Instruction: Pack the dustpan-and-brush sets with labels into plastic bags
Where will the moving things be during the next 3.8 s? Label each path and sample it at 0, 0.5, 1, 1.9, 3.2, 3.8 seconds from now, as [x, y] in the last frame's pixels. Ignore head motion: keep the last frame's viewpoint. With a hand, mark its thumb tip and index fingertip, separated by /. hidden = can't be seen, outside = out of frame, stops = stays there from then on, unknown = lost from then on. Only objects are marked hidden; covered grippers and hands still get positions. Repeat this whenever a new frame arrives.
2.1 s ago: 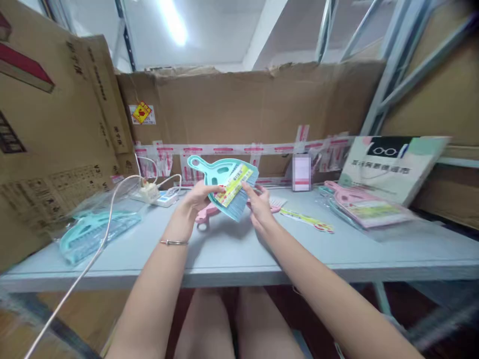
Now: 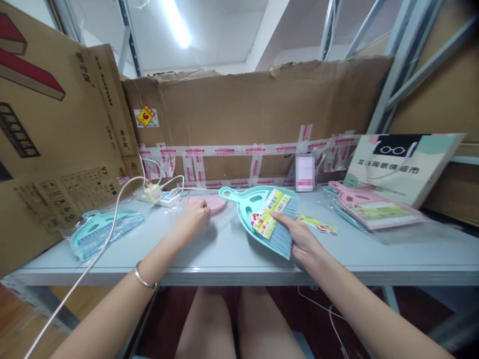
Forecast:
teal dustpan: [260, 211] [247, 219] [244, 210] [244, 198] [231, 205] [235, 209]
teal hand brush: [264, 216] [252, 223] [246, 216] [246, 203] [232, 207] [235, 212]
yellow-green paper label: [270, 213] [254, 220] [247, 214] [248, 207] [231, 209] [237, 214]
clear plastic bag: [183, 202] [205, 193] [228, 183] [241, 199] [229, 215] [235, 222]
left hand: [204, 216]/[206, 223] [204, 209]/[217, 197] [227, 202]/[241, 195] [233, 207]/[233, 204] [217, 215]/[218, 213] [224, 228]/[224, 221]
right hand: [269, 213]/[268, 207] [254, 218]/[256, 211] [247, 212]/[251, 205] [247, 206]/[248, 202] [251, 219]/[251, 208] [261, 236]/[257, 213]

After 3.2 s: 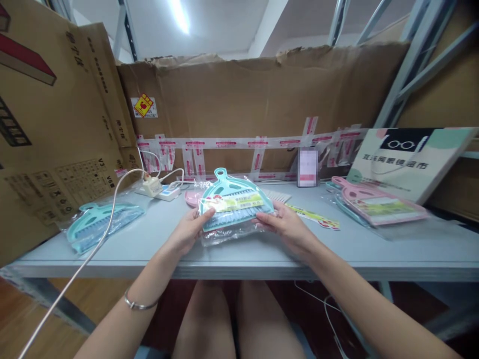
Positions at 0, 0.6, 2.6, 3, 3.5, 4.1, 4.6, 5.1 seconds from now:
teal dustpan: [232, 198] [237, 203] [382, 191] [372, 192] stops
teal hand brush: [233, 201] [237, 206] [385, 194] [375, 193] stops
yellow-green paper label: [232, 202] [238, 208] [392, 201] [387, 200] stops
clear plastic bag: [231, 209] [237, 216] [388, 199] [379, 201] stops
pink dustpan: [194, 198] [194, 198] [213, 197] [207, 198] [195, 181] [223, 182] [239, 173] [221, 173]
pink brush with white bristles: [279, 199] [279, 199] [279, 199] [279, 199] [279, 199] [279, 199] [279, 199] [263, 196]
left hand: [218, 209]/[218, 207] [224, 223]/[225, 215] [218, 187]/[217, 189] [211, 211]/[197, 204] [184, 178]/[176, 171] [215, 142]/[220, 136] [222, 169]/[224, 168] [207, 169]/[210, 160]
right hand: [253, 214]/[252, 203] [263, 231]/[259, 207] [415, 191]/[414, 196] [408, 194]/[416, 192] [477, 178]/[456, 183] unknown

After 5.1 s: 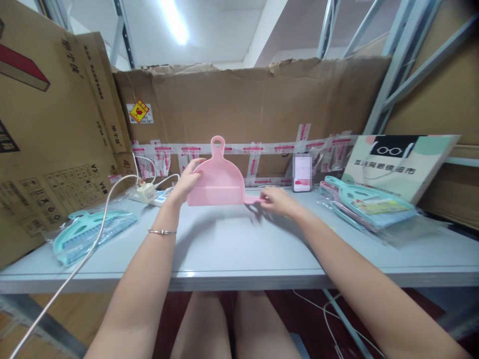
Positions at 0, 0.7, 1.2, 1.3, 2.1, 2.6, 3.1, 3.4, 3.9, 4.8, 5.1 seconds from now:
pink dustpan: [217, 179] [234, 203] [243, 217] [244, 220] [235, 215] [231, 209] [228, 208] [226, 204] [219, 194] [232, 195] [237, 197]
pink brush with white bristles: [259, 202] [240, 202] [245, 216] [245, 217] [234, 214] [229, 208] [227, 207] [224, 203] [221, 196] [233, 198] [238, 199]
yellow-green paper label: [308, 222] [308, 222] [308, 222] [308, 222] [305, 219] [291, 220] [290, 218] [279, 194] [228, 193] [239, 198] [242, 198]
left hand: [203, 175]/[206, 166] [231, 187]/[234, 184] [240, 201]/[234, 200] [240, 201]/[233, 202] [231, 195]/[222, 198] [226, 188]/[219, 192] [223, 188]/[216, 192] [219, 185]/[212, 189] [211, 179]/[215, 185] [231, 201]/[230, 184] [207, 179]/[206, 174]
right hand: [263, 202]/[263, 203] [248, 187]/[247, 186] [242, 191]/[244, 197] [240, 192]/[244, 204] [300, 223]/[303, 213] [292, 220]/[296, 211] [287, 222]/[287, 211] [275, 186]/[273, 181] [231, 212]/[227, 183] [240, 193]/[239, 191] [239, 198]/[239, 192]

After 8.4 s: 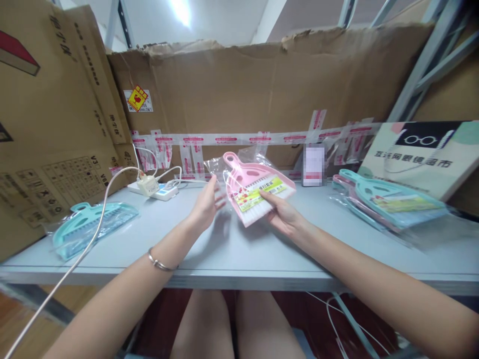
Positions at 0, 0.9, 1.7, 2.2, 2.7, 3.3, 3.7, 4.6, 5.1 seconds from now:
pink dustpan: [254, 187] [236, 192] [235, 194] [239, 192] [242, 182] [243, 183] [229, 193] [243, 197] [247, 196]
pink brush with white bristles: [256, 191] [237, 196] [236, 196] [240, 194] [246, 185] [247, 188] [234, 196] [247, 201] [251, 199]
yellow-green paper label: [260, 192] [240, 193] [238, 196] [241, 196] [247, 191] [246, 201] [235, 202] [250, 202] [254, 199]
clear plastic bag: [241, 174] [238, 195] [237, 202] [240, 200] [243, 189] [244, 200] [235, 207] [138, 142] [121, 178]
left hand: [217, 176]/[220, 177] [225, 199]/[228, 199] unknown
right hand: [258, 193]/[259, 185] [268, 188]/[276, 198] [264, 190]/[263, 196] [262, 207]/[262, 199] [269, 194]/[271, 194] [272, 206]/[271, 176] [262, 200]/[256, 203] [262, 195]/[260, 193] [265, 196]/[263, 193]

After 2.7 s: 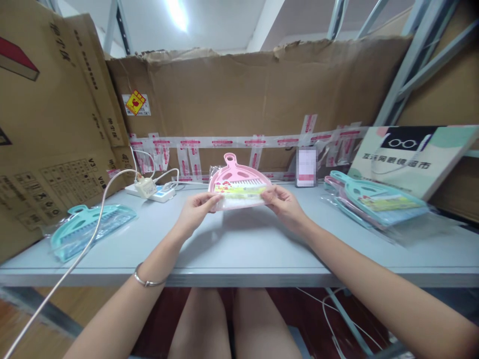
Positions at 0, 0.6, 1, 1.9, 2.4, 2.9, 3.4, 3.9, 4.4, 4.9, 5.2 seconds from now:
pink dustpan: [237, 183] [239, 185] [227, 194] [238, 197] [242, 196] [239, 199] [226, 195] [192, 176] [200, 207] [199, 205] [203, 200]
pink brush with white bristles: [239, 186] [244, 191] [231, 198] [240, 201] [245, 199] [240, 202] [228, 194] [237, 158] [232, 199] [236, 212] [236, 212]
yellow-green paper label: [241, 191] [241, 201] [230, 202] [245, 202] [249, 199] [249, 205] [271, 203] [271, 203] [271, 203] [279, 196] [278, 195]
clear plastic bag: [238, 189] [239, 201] [230, 207] [137, 146] [120, 180] [118, 193] hidden hidden hidden hidden hidden
left hand: [223, 198]/[225, 198] [226, 208]/[224, 202] [217, 191]/[212, 200] [117, 159]/[120, 156] [106, 168]/[60, 161] [230, 190]/[228, 187] [217, 180]/[216, 174] [197, 169]/[186, 165] [180, 218]/[188, 219] [185, 219]/[192, 220] [189, 208]/[196, 205]
right hand: [263, 195]/[265, 194] [266, 206]/[265, 177] [256, 200]/[251, 203] [257, 196]/[255, 193] [260, 196]/[258, 194] [249, 199]/[246, 198] [249, 182]/[253, 174] [240, 169]/[242, 167] [244, 203]/[234, 203] [283, 203]/[273, 201] [309, 188]/[301, 180]

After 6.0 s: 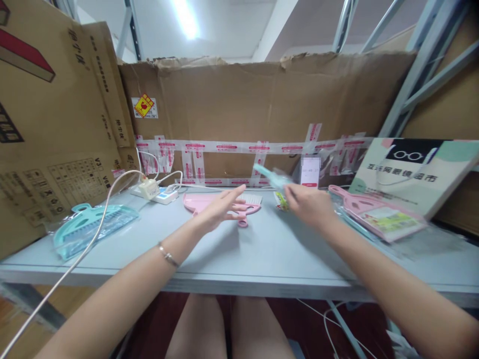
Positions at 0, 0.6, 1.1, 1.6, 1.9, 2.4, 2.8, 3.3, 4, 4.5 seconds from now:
teal dustpan: [279, 182] [230, 185] [236, 189] [245, 193] [246, 193] [245, 194] [223, 191] [227, 192] [201, 197] [209, 197]
teal hand brush: [281, 181] [234, 187] [239, 192] [247, 197] [248, 196] [247, 196] [226, 193] [232, 189] [244, 199] [246, 201]
yellow-green paper label: [288, 198] [239, 190] [245, 195] [249, 194] [249, 195] [256, 199] [287, 205] stops
clear plastic bag: [284, 181] [237, 184] [240, 184] [142, 146] [135, 160] [131, 174] [131, 174] [131, 174] [131, 174] hidden
left hand: [246, 187]/[244, 193] [216, 175]/[221, 181] [207, 164]/[218, 180] [134, 136]/[133, 138] [103, 150]/[83, 136] [234, 186]/[229, 186] [219, 184]/[216, 176] [226, 173]/[223, 167] [190, 207]/[201, 201] [199, 185]/[207, 183]
right hand: [287, 191]/[286, 197] [259, 190]/[263, 188] [251, 194]/[252, 192] [260, 196]/[259, 192] [261, 196]/[261, 193] [257, 190]/[257, 191] [274, 182]/[283, 175] [232, 184]/[234, 182] [265, 198]/[260, 193] [357, 215]/[361, 221]

